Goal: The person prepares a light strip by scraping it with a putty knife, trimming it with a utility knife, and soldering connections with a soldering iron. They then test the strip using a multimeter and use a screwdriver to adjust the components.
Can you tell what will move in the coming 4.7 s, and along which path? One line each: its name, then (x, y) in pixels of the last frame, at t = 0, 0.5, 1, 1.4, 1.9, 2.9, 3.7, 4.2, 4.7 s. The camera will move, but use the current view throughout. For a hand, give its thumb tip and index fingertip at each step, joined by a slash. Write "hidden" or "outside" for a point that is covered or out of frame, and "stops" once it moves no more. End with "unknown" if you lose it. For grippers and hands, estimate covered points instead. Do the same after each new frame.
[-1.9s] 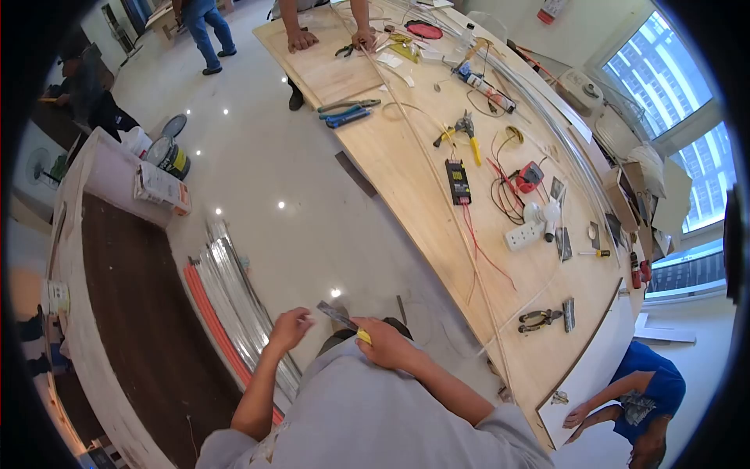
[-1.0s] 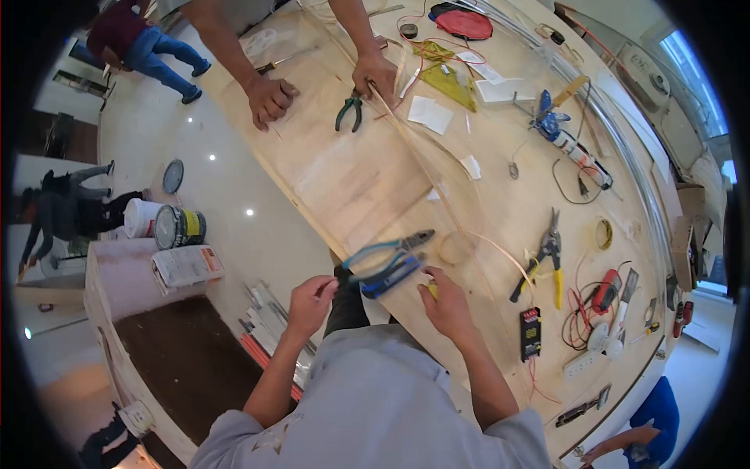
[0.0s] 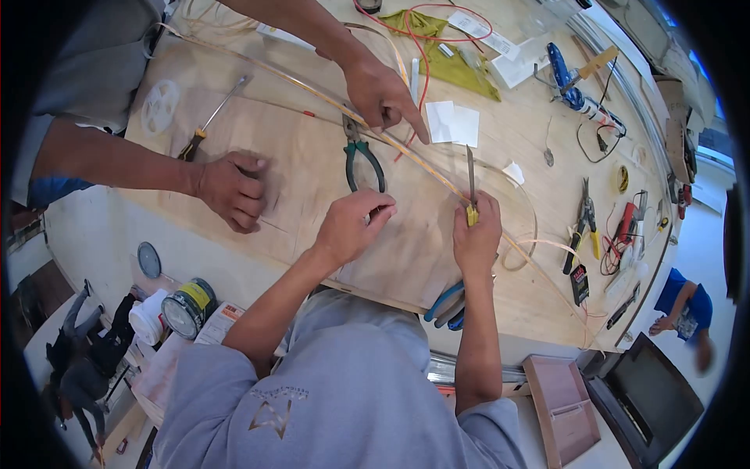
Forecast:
putty knife with yellow handle: (472, 199) (451, 253) (486, 351) (521, 380) (542, 380) (603, 360) (608, 366) stops
long LED light strip in aluminum channel: (459, 195) (459, 195) (459, 195) (459, 195) (459, 195) (521, 291) (523, 301) (521, 301) (516, 296)
left hand: (390, 212)/(389, 204) (398, 224)/(396, 219) (474, 292)/(473, 287) (525, 363)/(529, 355) (535, 209)/(533, 201) (599, 353)/(602, 350) stops
right hand: (462, 207)/(469, 194) (445, 247)/(452, 235) (478, 361)/(485, 352) (511, 385)/(516, 378) (537, 380)/(534, 381) (603, 354)/(602, 355) (604, 361)/(607, 362) (603, 357)/(606, 358) (609, 368)/(614, 361)

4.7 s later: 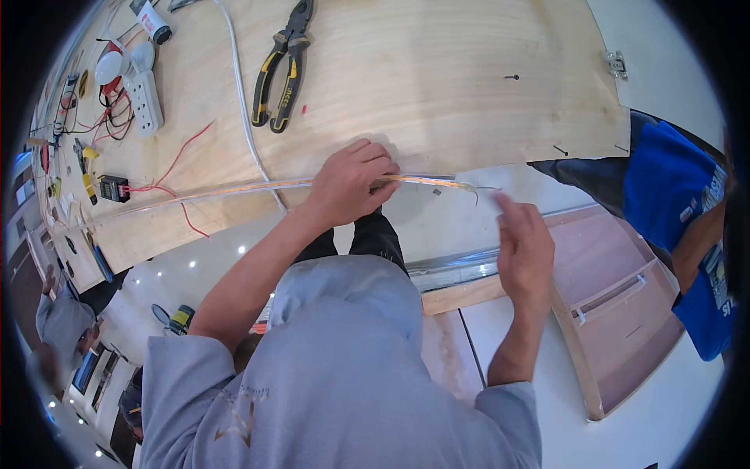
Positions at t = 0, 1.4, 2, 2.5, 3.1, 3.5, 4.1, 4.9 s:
putty knife with yellow handle: (502, 202) (464, 191) (475, 196) (465, 195) (472, 197) (488, 191) (482, 197) (494, 180)
right hand: (505, 221)/(502, 189) (480, 202)/(458, 180) (490, 208)/(468, 186) (482, 207)/(461, 186) (481, 201)/(469, 174) (457, 192)/(470, 188) (458, 198)/(464, 192) (463, 178)/(466, 180)

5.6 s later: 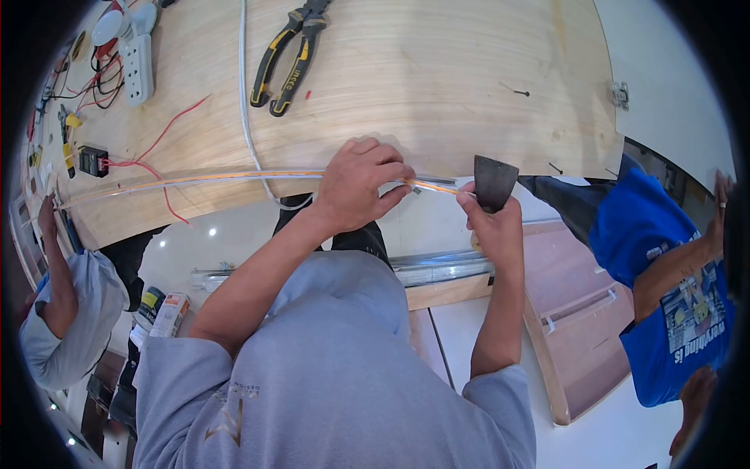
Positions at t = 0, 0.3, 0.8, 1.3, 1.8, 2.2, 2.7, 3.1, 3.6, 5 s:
putty knife with yellow handle: (490, 203) (490, 203) (488, 201) (488, 204) (485, 201) (485, 201) (486, 198) (494, 196) (490, 214) (500, 184)
long LED light strip in aluminum channel: (229, 176) (239, 176) (245, 175) (246, 175) (245, 173) (245, 175) (247, 174) (248, 169) (242, 169) (254, 170)
left hand: (403, 190)/(407, 178) (408, 190)/(409, 178) (435, 195)/(441, 182) (435, 197)/(436, 189) (436, 199)/(434, 191) (435, 196)/(435, 189) (429, 194)/(435, 176) (405, 181)/(408, 166) (407, 183)/(418, 170) (414, 181)/(419, 176)
right hand: (459, 196)/(462, 194) (456, 195)/(460, 188) (462, 192)/(462, 196) (461, 195)/(461, 200) (459, 194)/(458, 200) (460, 192)/(458, 201) (460, 193)/(463, 188) (466, 183)/(470, 181) (468, 199)/(473, 190) (474, 174)/(477, 174)

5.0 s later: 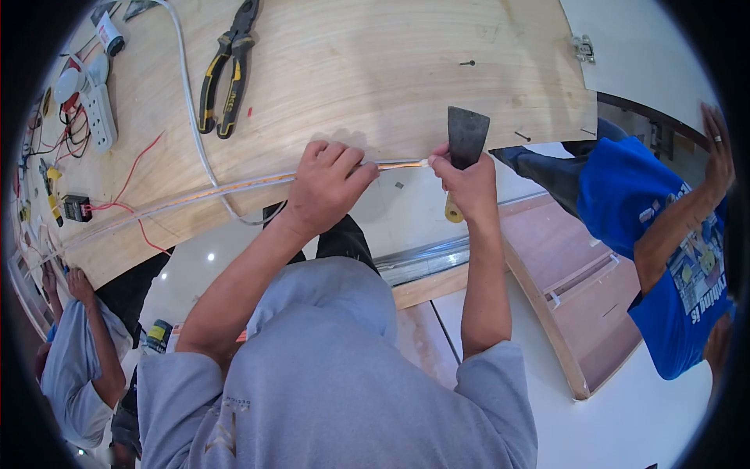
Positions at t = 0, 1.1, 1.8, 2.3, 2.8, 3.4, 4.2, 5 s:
putty knife with yellow handle: (462, 163) (453, 174) (455, 161) (452, 164) (453, 164) (469, 119) (251, 135) hidden
long LED light strip in aluminum channel: (211, 193) (208, 194) (205, 197) (205, 197) (392, 168) (192, 197) (147, 198) (212, 186)
left hand: (368, 176)/(370, 170) (368, 172)/(369, 163) (353, 164)/(354, 162) (366, 166)/(359, 163) (358, 167)/(360, 160) (493, 199)/(503, 193) (173, 207)/(188, 187) (367, 177)/(367, 163)
right hand: (432, 157)/(436, 157) (427, 165)/(436, 157) (426, 160)/(432, 162) (429, 159)/(433, 162) (426, 157)/(432, 164) (459, 200)/(473, 170) (189, 215)/(165, 169) (431, 176)/(437, 157)

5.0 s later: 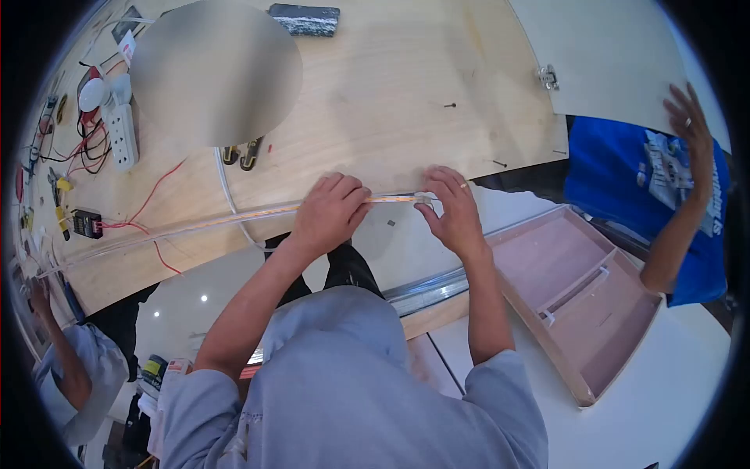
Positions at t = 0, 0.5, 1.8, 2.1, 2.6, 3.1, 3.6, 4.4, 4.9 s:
long LED light strip in aluminum channel: (217, 220) (168, 221) (111, 242) stops
blue and black utility knife: (74, 301) hidden (75, 309) (69, 309) (101, 301) (261, 269) (339, 250) (325, 265) (193, 319)
left hand: (366, 209)/(366, 196) (354, 225)/(354, 207) (81, 315)/(79, 304) (67, 312)/(67, 299) (89, 295)/(95, 271) (258, 280)/(266, 248) (230, 235)/(262, 191) (255, 259)/(262, 251) (196, 340)/(188, 296)
right hand: (421, 206)/(425, 189) (411, 213)/(412, 197) (84, 325)/(76, 302) (78, 324)/(75, 297) (115, 325)/(118, 295) (281, 288)/(291, 286) (347, 281)/(349, 268) (329, 268)/(357, 279) (213, 333)/(181, 297)

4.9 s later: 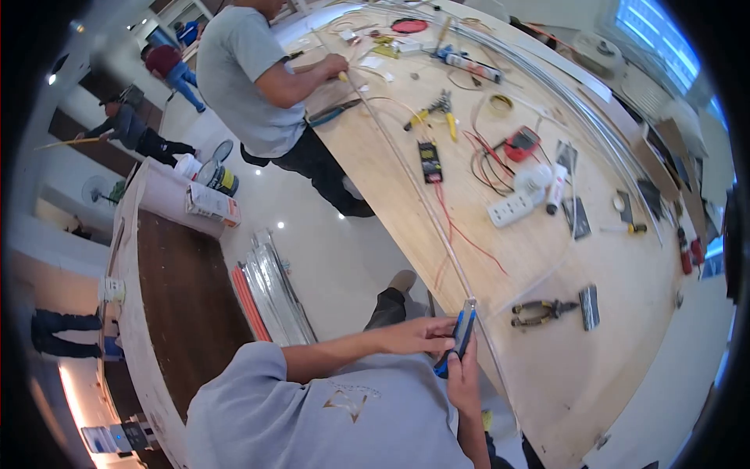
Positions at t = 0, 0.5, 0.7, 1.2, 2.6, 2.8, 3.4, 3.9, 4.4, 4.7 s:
blue and black utility knife: (457, 337) (353, 138) stops
pliers with blue-gray handles: (333, 113) (333, 113) (340, 108) (333, 119) (357, 148) stops
red multimeter probe with lead: hidden hidden hidden hidden (474, 123) (474, 123) (488, 129) (497, 175) (494, 269) (494, 219)
left hand: (451, 345)/(469, 329) (355, 139)/(352, 141) (342, 116)/(337, 106) (333, 123)/(322, 123) (455, 187)/(456, 185) (453, 191)/(452, 189) (490, 119)/(497, 117) (477, 179)/(491, 174) (456, 271)/(471, 262) (500, 150)/(502, 146)
right hand: (453, 354)/(466, 323) (379, 265)/(390, 247) (381, 247)/(394, 236) (385, 243)/(399, 231) (405, 246)/(407, 253) (407, 251)/(408, 258) (413, 258)/(417, 259) (459, 220)/(466, 214) (487, 270)/(486, 268) (488, 219)/(487, 218)

